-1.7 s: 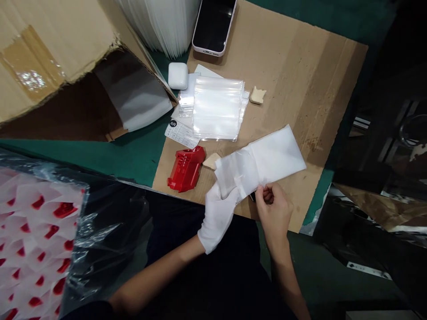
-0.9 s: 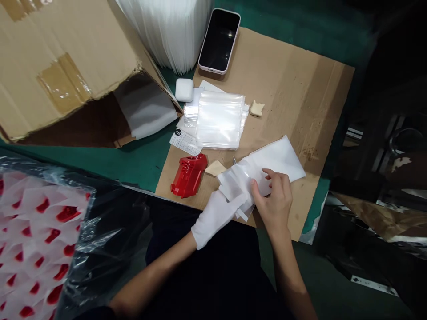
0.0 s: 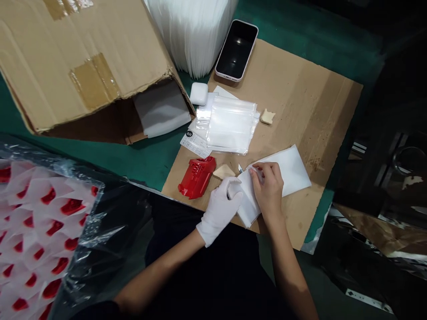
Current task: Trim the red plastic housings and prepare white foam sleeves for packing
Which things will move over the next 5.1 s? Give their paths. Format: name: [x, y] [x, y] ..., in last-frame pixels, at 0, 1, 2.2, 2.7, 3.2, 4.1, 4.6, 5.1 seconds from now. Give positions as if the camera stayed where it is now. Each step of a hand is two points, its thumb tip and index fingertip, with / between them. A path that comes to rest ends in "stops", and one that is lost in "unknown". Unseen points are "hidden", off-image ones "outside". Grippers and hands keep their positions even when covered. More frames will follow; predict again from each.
white foam sleeve bundle: [280, 176] [278, 176] [278, 175] [284, 171] [277, 174] [312, 224] [308, 217] [307, 225]
right hand: [254, 170]/[252, 167] [254, 169]/[252, 169] [269, 195]/[267, 194] [269, 189]/[276, 185] [290, 177]/[290, 178] unknown

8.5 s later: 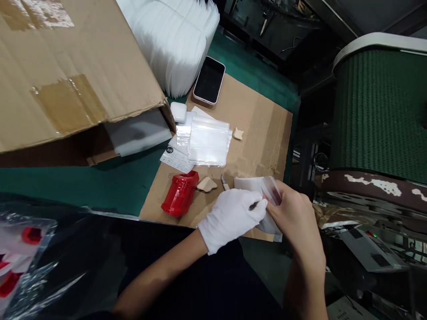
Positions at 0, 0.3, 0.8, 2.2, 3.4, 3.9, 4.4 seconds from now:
white foam sleeve bundle: [263, 201] [263, 201] [262, 202] [260, 202] [264, 205] [261, 212] [245, 224]
left hand: [262, 200]/[249, 211] [262, 201]/[250, 211] [262, 200]/[250, 211] [260, 201]/[248, 211] [257, 200]/[252, 211] [249, 204]/[250, 213] [241, 212]/[230, 220]
right hand: [262, 196]/[274, 203] [267, 198]/[275, 212] [265, 197]/[276, 211] [262, 198]/[261, 201] [260, 198]/[265, 208] [416, 118]/outside [408, 97]/outside

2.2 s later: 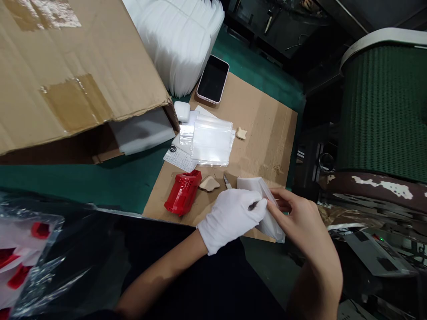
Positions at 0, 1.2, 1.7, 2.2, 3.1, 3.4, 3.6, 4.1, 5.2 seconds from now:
white foam sleeve bundle: [263, 203] [263, 205] [262, 211] [247, 221] [240, 247] [225, 208] [221, 208] [219, 204] [243, 194]
red plastic housing: hidden outside outside outside [249, 96] stops
left hand: [263, 201]/[250, 211] [259, 200]/[254, 212] [251, 204]/[252, 213] [244, 212]/[232, 220] [227, 244]/[212, 252] [212, 208]/[204, 216] [206, 208]/[201, 215] [206, 211]/[201, 210] [221, 207]/[232, 204]
right hand: [265, 198]/[264, 201] [263, 198]/[268, 208] outside [420, 95]/outside [232, 121]/[236, 114] [226, 157]/[226, 149] [222, 177]/[223, 170] [229, 193]/[235, 171] [243, 157]/[239, 152]

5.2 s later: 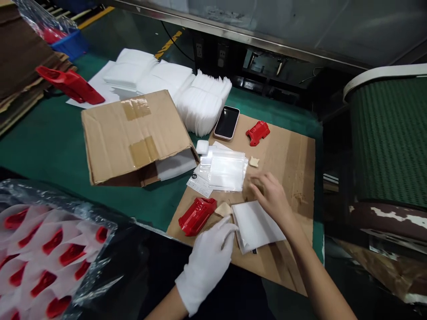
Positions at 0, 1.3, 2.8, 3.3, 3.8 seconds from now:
bunch of clear plastic bags: [228, 170] [229, 169] [216, 298] outside [207, 302]
left hand: [232, 233]/[243, 231] [232, 190]/[228, 180] unknown
right hand: [253, 184]/[249, 179] [241, 165]/[240, 164] [224, 268]/[221, 249] [222, 298]/[214, 278] [220, 274]/[214, 247]

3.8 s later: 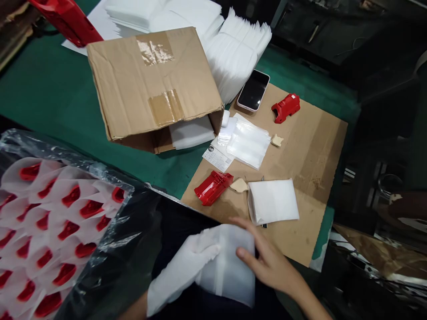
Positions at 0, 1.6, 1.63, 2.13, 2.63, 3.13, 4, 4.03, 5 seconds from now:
white foam sleeve bundle: [274, 201] [281, 196] stops
bunch of clear plastic bags: [227, 264] [244, 243] [245, 241] [250, 220] [256, 208] [253, 206] [253, 203] stops
right hand: [241, 243]/[233, 219] [273, 213]/[274, 210] [273, 212]/[273, 209] [273, 203]/[275, 209] [278, 216]/[279, 217] [277, 223]/[269, 216] [284, 222]/[273, 225] [283, 222]/[272, 225] [281, 226]/[270, 226]

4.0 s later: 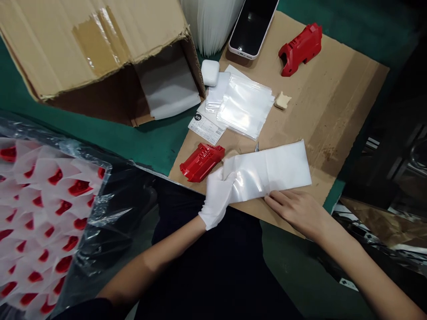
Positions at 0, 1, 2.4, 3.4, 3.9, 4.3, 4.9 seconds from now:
white foam sleeve bundle: [286, 167] [284, 167] [285, 166] [285, 165] [286, 164] [287, 163] [294, 163]
bunch of clear plastic bags: [246, 177] [246, 177] hidden [246, 171] [247, 170] [249, 171] [259, 176]
left hand: [236, 172]/[238, 174] [245, 182]/[244, 172] unknown
right hand: [281, 197]/[269, 200] [278, 201]/[266, 201] [263, 181]/[268, 183] [267, 191]/[268, 204] [276, 193]/[277, 197] [270, 191]/[275, 197] [277, 194]/[279, 197]

